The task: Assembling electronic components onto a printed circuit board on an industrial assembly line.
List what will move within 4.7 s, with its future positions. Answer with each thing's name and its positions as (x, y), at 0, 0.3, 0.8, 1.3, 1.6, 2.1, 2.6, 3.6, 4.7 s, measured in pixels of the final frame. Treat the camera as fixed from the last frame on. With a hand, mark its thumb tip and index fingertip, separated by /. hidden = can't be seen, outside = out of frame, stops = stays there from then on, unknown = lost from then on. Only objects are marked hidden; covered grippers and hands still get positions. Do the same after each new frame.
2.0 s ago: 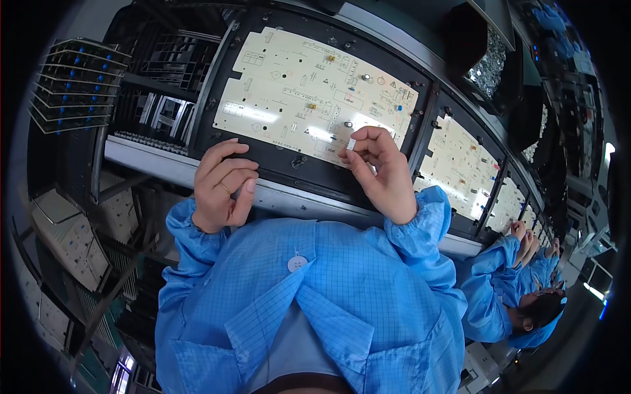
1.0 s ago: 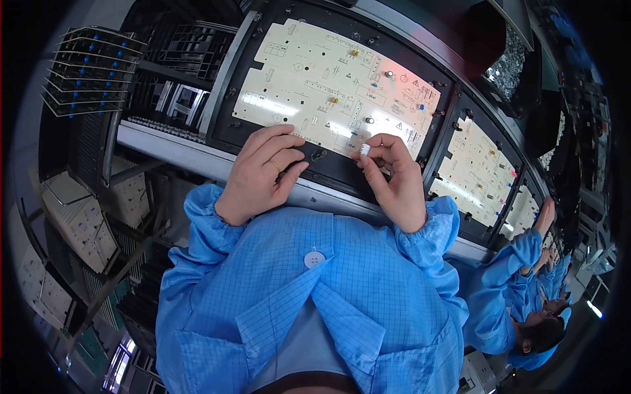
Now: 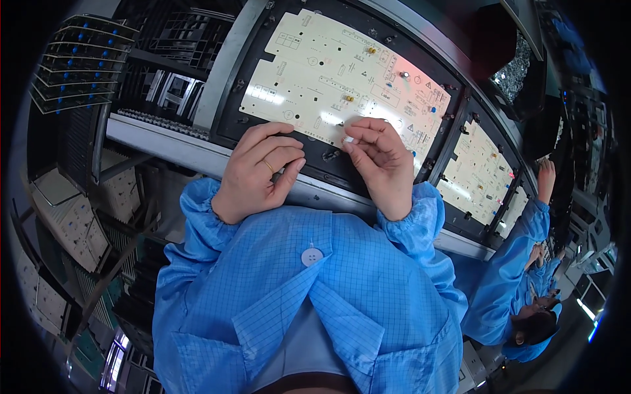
small white connector: (349, 140) (322, 123) (324, 124) hidden hidden hidden hidden hidden (346, 136)
small white connector: hidden hidden hidden hidden hidden hidden (538, 131) (370, 83) (372, 87)
left hand: (296, 160)/(298, 155) (295, 163)/(295, 156) (292, 162)/(292, 155) (292, 159)/(293, 153) (278, 162)/(284, 156) (238, 146)/(248, 132) (244, 141)/(255, 133) (261, 159)/(271, 150) (338, 173)/(343, 154)
right hand: (349, 145)/(347, 129) (330, 136)/(324, 122) (325, 130)/(333, 105) (350, 137)/(342, 115) (517, 125)/(523, 121) (507, 94)/(515, 91) (541, 132)/(541, 123) (374, 93)/(378, 70) (472, 160)/(477, 145)

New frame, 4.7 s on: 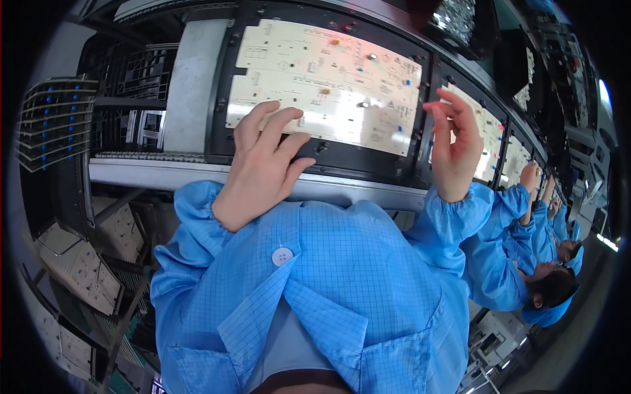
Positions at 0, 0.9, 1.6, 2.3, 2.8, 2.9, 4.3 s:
bunch of silver metal terminals: hidden hidden hidden (449, 1) (452, 6) (455, 13) (378, 117)
left hand: (302, 160)/(300, 140) (306, 138)/(320, 129) (252, 22)/(252, 8) (222, 51)/(235, 41) (238, 44)/(242, 36) (232, 53)/(239, 39) (216, 131)/(227, 123)
right hand: (439, 111)/(440, 93) (410, 145)/(420, 129) (462, 78)/(461, 68) (447, 1)/outside (449, 1)/outside (450, 7)/(447, 3) (387, 118)/(382, 113)

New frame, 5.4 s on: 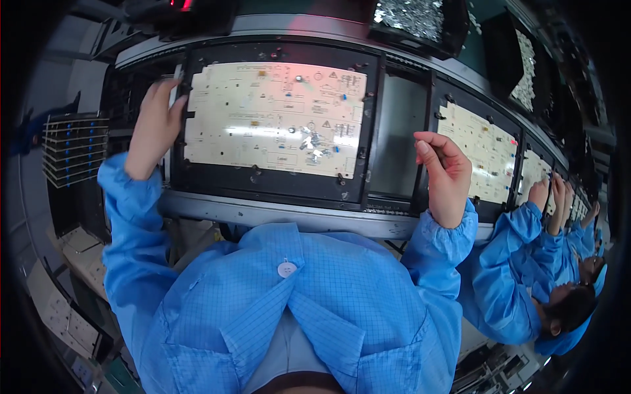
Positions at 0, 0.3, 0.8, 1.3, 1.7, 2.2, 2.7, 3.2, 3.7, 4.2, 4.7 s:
silver metal terminal: (416, 144) (396, 140) (388, 137) (382, 134) (392, 127) (360, 84) (361, 82) (357, 80) hidden hidden hidden
silver metal terminal: hidden hidden hidden hidden hidden hidden (307, 86) (303, 77) (295, 77) (348, 79) (345, 79)
silver metal terminal: hidden hidden hidden hidden hidden hidden hidden hidden hidden (327, 119) (367, 112)
left hand: (178, 97)/(178, 78) (282, 52)/(278, 45) (291, 61)/(295, 55) (351, 70)/(361, 66) (332, 101)/(341, 95) (309, 134)/(312, 129) (300, 84)/(303, 81) (296, 76)/(294, 75) (287, 81)/(283, 83) (334, 78)/(325, 82) (335, 77)/(324, 79)
right hand: (420, 144)/(416, 135) (399, 144)/(395, 135) (399, 132)/(392, 126) (395, 134)/(389, 131) (396, 132)/(394, 125) (368, 80)/(383, 69) (363, 80)/(383, 68) (362, 79)/(379, 67) (341, 106)/(340, 100) (332, 120)/(330, 116) (373, 113)/(376, 110)

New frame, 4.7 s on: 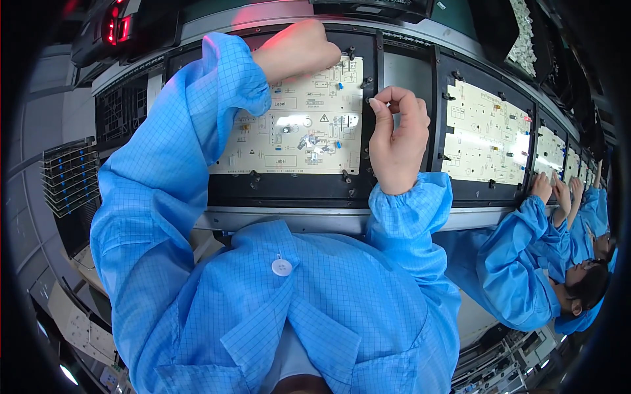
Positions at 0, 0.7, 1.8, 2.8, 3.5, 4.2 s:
silver metal terminal: (341, 62) (354, 64) hidden hidden hidden hidden
silver metal terminal: (371, 100) (375, 92) (394, 68) hidden hidden hidden
silver metal terminal: hidden hidden hidden hidden (373, 147) (410, 146)
left hand: (329, 61)/(317, 65) (341, 59)/(324, 63) (353, 113)/(349, 110) (346, 60)/(345, 56) (362, 59)/(362, 52) (367, 58)/(366, 53)
right hand: (377, 102)/(380, 98) (381, 96)/(383, 93) (401, 66)/(412, 49) (412, 87)/(418, 76) (384, 149)/(386, 144) (416, 151)/(418, 146)

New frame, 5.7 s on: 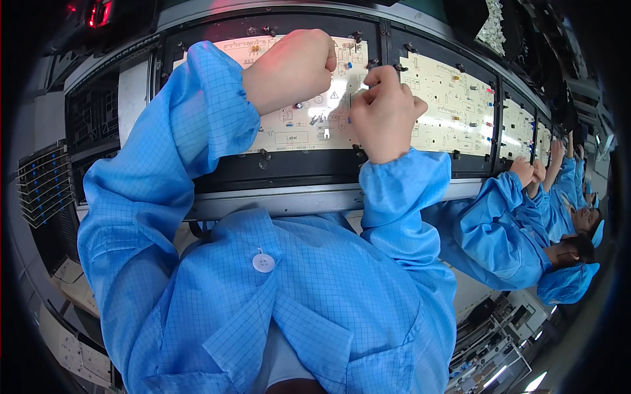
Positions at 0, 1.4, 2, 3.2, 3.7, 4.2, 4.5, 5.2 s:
bunch of silver metal terminals: (320, 122) (320, 122) (320, 122) hidden (328, 117) (327, 96) (325, 95) (301, 95)
silver metal terminal: hidden (389, 108) (366, 94) (381, 94) (361, 95) (363, 95) (361, 95) hidden
left hand: (321, 71)/(323, 67) (342, 88)/(341, 84) (339, 84)/(335, 82) (336, 112)/(326, 86) (322, 117)/(321, 108) (323, 98)/(321, 93) (318, 100)/(316, 103) (301, 82)/(302, 102)
right hand: (363, 97)/(370, 83) (393, 113)/(401, 111) (371, 96)/(375, 87) (385, 96)/(383, 93) (365, 98)/(369, 93) (368, 96)/(373, 92) (367, 96)/(372, 91) (332, 116)/(333, 114)

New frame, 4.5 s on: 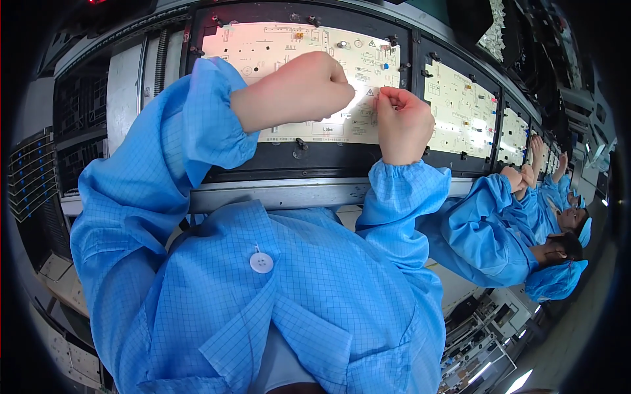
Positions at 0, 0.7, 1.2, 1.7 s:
bunch of silver metal terminals: (350, 91) (325, 88) (345, 38) outside
left hand: (341, 94)/(336, 98) (326, 74)/(324, 95) (341, 24)/(350, 34) outside
right hand: (384, 94)/(388, 90) (352, 111)/(355, 110) (371, 125)/(377, 111) (305, 149)/(312, 145)

